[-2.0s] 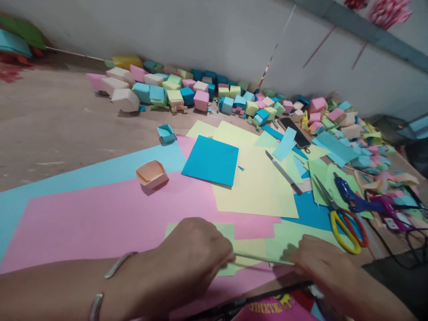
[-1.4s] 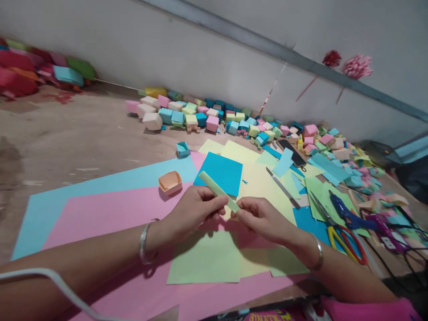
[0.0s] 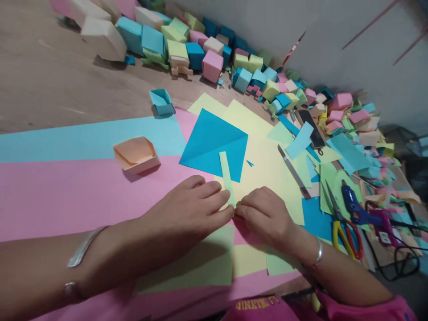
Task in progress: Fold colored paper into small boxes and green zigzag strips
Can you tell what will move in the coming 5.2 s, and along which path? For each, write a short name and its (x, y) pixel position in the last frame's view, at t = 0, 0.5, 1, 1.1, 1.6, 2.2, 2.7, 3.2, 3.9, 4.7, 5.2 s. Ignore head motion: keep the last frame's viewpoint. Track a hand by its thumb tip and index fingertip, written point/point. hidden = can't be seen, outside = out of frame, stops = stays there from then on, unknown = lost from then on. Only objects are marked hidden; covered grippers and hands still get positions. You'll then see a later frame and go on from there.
narrow light green paper strip: (227, 178) (227, 178) (227, 178) (227, 178) (227, 177) (228, 178) (239, 215) (247, 216) (206, 216) (216, 219) (206, 238)
left hand: (218, 211)/(227, 215) (215, 214)/(227, 215) (213, 210)/(225, 212) (213, 212)/(226, 215) (211, 214)/(226, 216) (222, 211)/(224, 215) (239, 229)/(212, 226) (237, 213)/(235, 220) (227, 175)/(223, 181) (224, 187)/(216, 189) (223, 195)/(217, 193)
right hand: (239, 214)/(237, 216) (235, 210)/(238, 215) (237, 206)/(242, 215) (239, 207)/(245, 216) (246, 210)/(239, 213) (238, 218)/(241, 228) (268, 210)/(259, 213) (260, 233)/(254, 227) (225, 178)/(226, 176) (227, 182)/(226, 184) (234, 196)/(223, 205)

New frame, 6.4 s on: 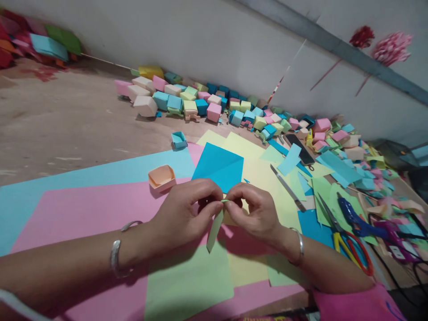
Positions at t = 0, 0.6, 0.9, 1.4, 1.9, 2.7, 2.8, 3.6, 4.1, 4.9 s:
narrow light green paper strip: (215, 227) (208, 241) (214, 233) (233, 168) (232, 174) (217, 232) (215, 229) (226, 225) (242, 183) (238, 175)
left hand: (220, 202)/(221, 209) (226, 197)/(222, 206) (224, 188)/(216, 191) (227, 199)/(222, 199) (222, 204)/(219, 201) (225, 198)/(221, 197) (224, 198)/(222, 194) (224, 193)/(218, 196) (224, 189)/(221, 195) (226, 192)/(223, 196)
right hand: (229, 204)/(229, 209) (223, 199)/(229, 206) (229, 197)/(220, 195) (228, 194)/(231, 197) (224, 203)/(229, 199) (230, 201)/(225, 201) (227, 201)/(227, 198) (224, 203)/(219, 200) (227, 192)/(223, 194) (224, 195)/(232, 192)

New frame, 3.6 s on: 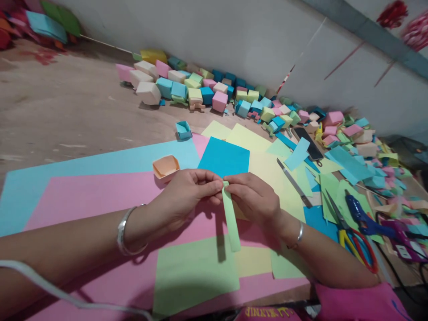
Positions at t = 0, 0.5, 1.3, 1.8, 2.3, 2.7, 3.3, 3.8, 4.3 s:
narrow light green paper strip: (231, 218) (248, 176) (245, 168) (248, 174) (242, 173) (237, 177) (239, 206) (223, 211) (225, 210)
left hand: (230, 185)/(223, 188) (230, 182)/(226, 188) (232, 185)/(229, 188) (231, 191)/(229, 191) (231, 192)/(228, 193) (225, 194)/(226, 193) (228, 194)/(232, 196) (225, 191)/(225, 191) (232, 191)/(229, 194)
right hand: (229, 196)/(224, 192) (232, 184)/(228, 187) (229, 187)/(238, 185) (228, 191)/(240, 190) (226, 194)/(236, 185) (228, 194)/(231, 191) (234, 197)/(236, 192) (233, 193)/(227, 193) (231, 194)/(233, 195)

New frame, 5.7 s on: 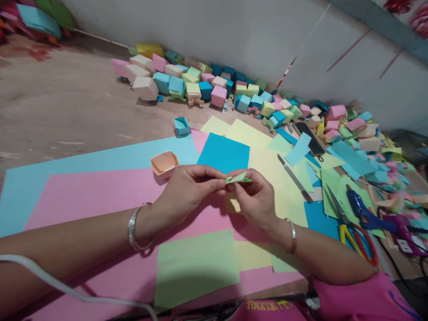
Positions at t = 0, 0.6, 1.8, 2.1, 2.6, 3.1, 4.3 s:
narrow light green paper strip: (237, 178) (235, 173) (230, 193) (230, 195) (221, 200) (226, 201) (230, 189)
left hand: (229, 182)/(228, 181) (228, 185)/(229, 186) (229, 187)/(227, 186) (227, 187)/(226, 186) (229, 190)/(223, 184) (230, 192)/(227, 185) (233, 201)/(228, 215)
right hand: (231, 182)/(234, 184) (229, 185)/(232, 183) (231, 186)/(231, 187) (238, 185)/(231, 190) (228, 190)/(230, 190) (234, 189)/(236, 192) (235, 180)/(244, 179)

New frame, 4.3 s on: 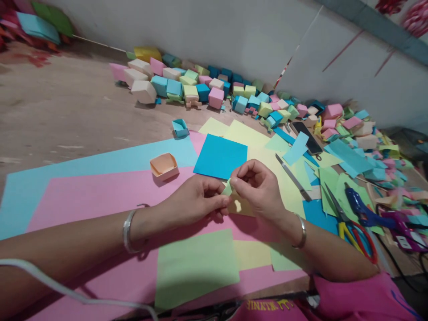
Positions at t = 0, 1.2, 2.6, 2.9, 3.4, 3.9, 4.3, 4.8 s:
narrow light green paper strip: (228, 189) (219, 191) (228, 179) (226, 179) (226, 176) (224, 179) (228, 187) (227, 191)
left hand: (231, 201)/(226, 214) (225, 178)/(221, 179) (230, 182)/(225, 186) (230, 189)/(223, 187) (228, 186)/(222, 184) (225, 187)/(221, 189) (227, 187)/(224, 188) (230, 190)/(225, 189)
right hand: (233, 180)/(242, 179) (229, 190)/(219, 194) (229, 184)/(233, 179) (230, 185)/(234, 185) (226, 182)/(227, 184) (224, 188)/(226, 184) (228, 189)/(231, 186) (234, 190)/(230, 195)

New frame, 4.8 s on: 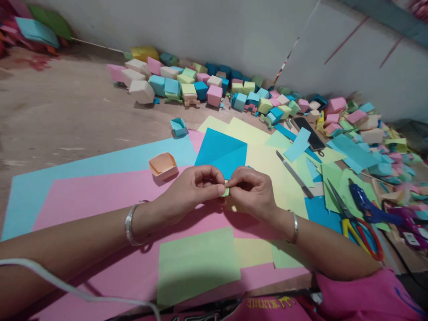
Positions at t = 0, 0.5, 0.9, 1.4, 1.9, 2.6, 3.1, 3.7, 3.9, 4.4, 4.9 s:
narrow light green paper strip: (226, 189) (221, 191) (222, 191) (220, 184) (226, 180) (223, 182) (226, 186) (222, 186) (221, 187) (219, 185) (226, 183)
left hand: (229, 188)/(224, 188) (225, 190)/(221, 186) (225, 186)/(215, 182) (224, 177)/(214, 177) (224, 183)/(222, 182) (225, 184)/(221, 185) (228, 187)/(226, 187) (222, 189)/(219, 174) (223, 190)/(212, 184) (224, 194)/(213, 186) (231, 189)/(223, 183)
right hand: (233, 188)/(230, 193) (225, 190)/(225, 183) (231, 187)/(222, 190) (226, 189)/(221, 193) (227, 182)/(231, 184) (223, 187)/(226, 183) (233, 187)/(229, 190) (224, 190)/(224, 185) (223, 189)/(225, 190) (223, 185)/(222, 187) (227, 184)/(235, 200)

